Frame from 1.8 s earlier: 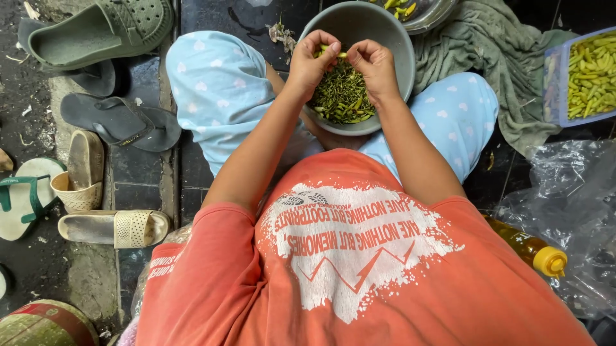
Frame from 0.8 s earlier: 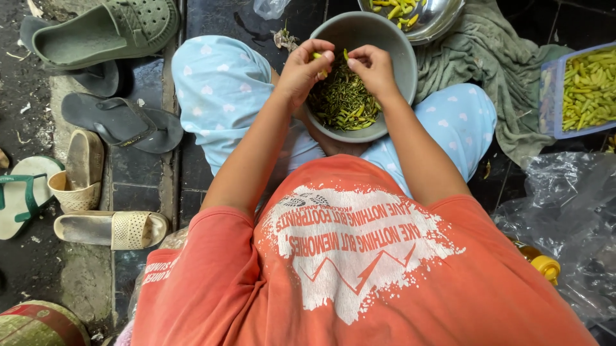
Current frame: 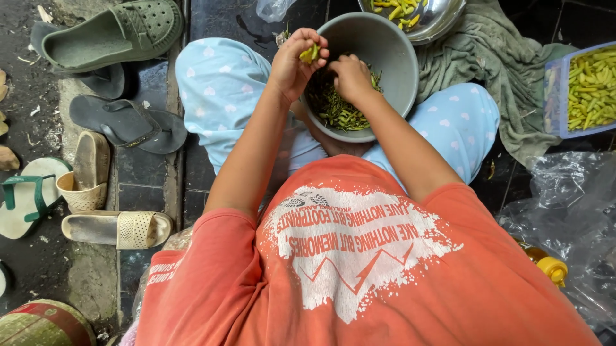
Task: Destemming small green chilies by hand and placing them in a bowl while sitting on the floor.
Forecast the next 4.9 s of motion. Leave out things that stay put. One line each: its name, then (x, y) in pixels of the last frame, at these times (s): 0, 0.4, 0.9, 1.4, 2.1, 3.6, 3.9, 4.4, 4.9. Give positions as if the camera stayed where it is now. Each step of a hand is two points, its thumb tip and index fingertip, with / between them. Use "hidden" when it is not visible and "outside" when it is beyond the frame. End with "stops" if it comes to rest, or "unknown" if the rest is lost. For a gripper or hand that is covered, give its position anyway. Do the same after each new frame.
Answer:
handful of small green chilies: (309, 54) (307, 58) (339, 76) (342, 98) (363, 58) (330, 76) (345, 77) (338, 65) (319, 72)
left hand: (314, 45)/(316, 40) (320, 50)/(320, 45) (360, 75)/(355, 75) (344, 108)/(342, 105) (363, 62)/(364, 60) (336, 56)/(339, 58) (362, 70)/(357, 69) (355, 68)/(355, 64) (326, 53)/(327, 50)
right hand: (337, 77)/(328, 71) (341, 81)/(343, 77) (361, 69)/(360, 68) (343, 102)/(338, 100) (370, 56)/(369, 55) (354, 65)/(357, 58) (364, 68)/(366, 65) (353, 73)/(355, 87) (332, 67)/(333, 64)

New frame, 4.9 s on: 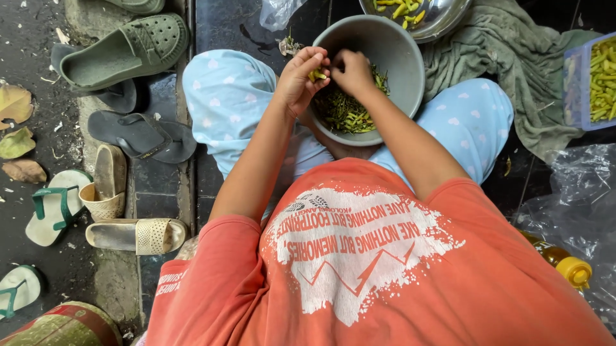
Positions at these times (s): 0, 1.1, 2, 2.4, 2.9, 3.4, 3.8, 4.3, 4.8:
handful of small green chilies: (316, 75) (336, 78) (340, 88) (341, 87) (324, 81) (323, 76) (324, 80) (331, 65) (322, 64)
left hand: (322, 56)/(323, 53) (348, 78)/(354, 79) (352, 84)/(350, 86) (359, 92)/(359, 93) (333, 63)/(337, 64) (326, 54)/(327, 61) (330, 54)/(333, 63) (348, 57)/(346, 61) (325, 49)/(327, 48)
right hand: (332, 68)/(333, 64) (346, 77)/(359, 73) (356, 65)/(358, 66) (367, 75)/(365, 74) (351, 96)/(337, 77) (382, 48)/(382, 42) (329, 85)/(332, 73) (353, 53)/(359, 55) (375, 50)/(376, 46)

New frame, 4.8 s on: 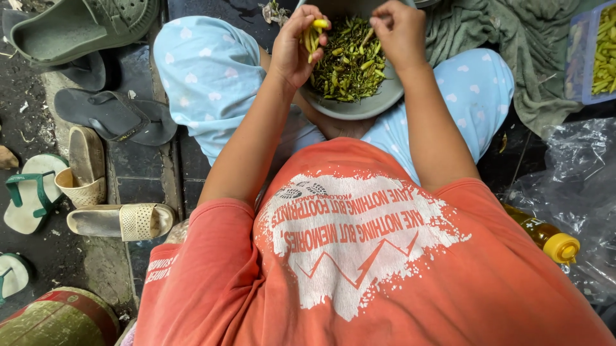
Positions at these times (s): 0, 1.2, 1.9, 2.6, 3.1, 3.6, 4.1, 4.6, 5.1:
handful of small green chilies: (313, 36) (324, 39) (321, 46) (316, 28) (306, 44) (312, 52) (338, 39) hidden hidden
left hand: (315, 19)/(317, 17) (338, 31)/(339, 29) (324, 18)/(326, 28) (322, 8)/(319, 11) (306, 9)/(310, 16) (320, 20)/(321, 26) (349, 26)/(349, 34) outside unknown
right hand: (371, 18)/(372, 14) (352, 42)/(348, 42) (345, 27)/(342, 22) (342, 50)/(340, 47) (327, 69)/(321, 65) (335, 51)/(335, 41) (356, 26)/(357, 32) (386, 56)/(377, 38) (362, 81)/(359, 46)

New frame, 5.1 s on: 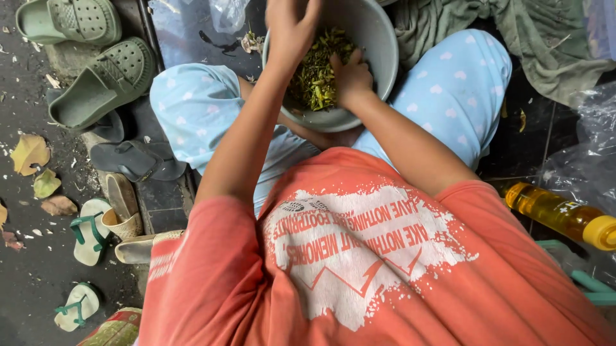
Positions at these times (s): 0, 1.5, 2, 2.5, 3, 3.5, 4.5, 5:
handful of small green chilies: hidden (308, 65) (312, 68) (291, 72) (304, 64) (298, 73) (304, 73) (292, 67)
right hand: (344, 93)/(335, 59) (318, 51)/(325, 49) (321, 62)/(325, 64) (330, 56)/(323, 47) (316, 56)/(320, 56) (327, 57)/(323, 60) (317, 61)/(320, 66) (326, 61)/(318, 52)

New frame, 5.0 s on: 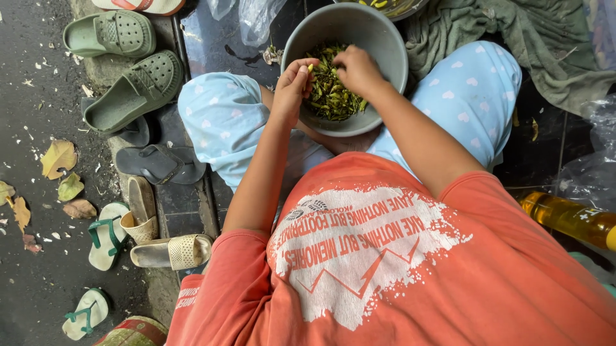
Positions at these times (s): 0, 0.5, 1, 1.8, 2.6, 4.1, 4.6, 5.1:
handful of small green chilies: (310, 70) (326, 70) (320, 78) (314, 65) (324, 70) (326, 69) (312, 72) (322, 77)
left hand: (306, 67)/(316, 62) (335, 69)/(330, 62) (334, 78)/(329, 77) (316, 56)/(317, 65) (336, 62)/(336, 62) (330, 51)/(330, 59) (311, 49)/(315, 53) (336, 69)/(333, 66)
right hand: (341, 68)/(333, 60) (337, 58)/(343, 59) (332, 61)/(337, 73) (328, 73)/(330, 78) (336, 53)/(337, 53) (337, 63)/(345, 67) (359, 92)/(348, 89) (346, 79)/(343, 77)

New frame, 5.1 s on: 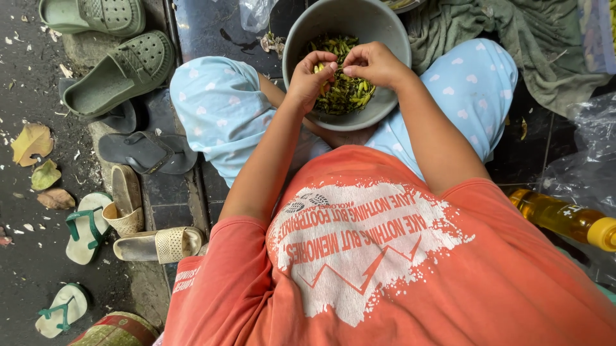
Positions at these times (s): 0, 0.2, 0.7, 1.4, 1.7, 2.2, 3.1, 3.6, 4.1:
left hand: (336, 63)/(333, 59) (329, 57)/(327, 54) (334, 59)/(328, 58) (327, 52)/(328, 59) (313, 43)/(316, 55) (323, 50)/(325, 51) (327, 56)/(328, 54) (333, 53)/(332, 55) (341, 80)/(330, 78)
right hand: (345, 74)/(342, 71) (370, 82)/(354, 80) (334, 68)/(337, 60) (342, 62)/(339, 65) (360, 83)/(352, 86) (364, 89)/(362, 90) (351, 108)/(345, 100) (332, 55)/(340, 53) (336, 64)/(337, 71)

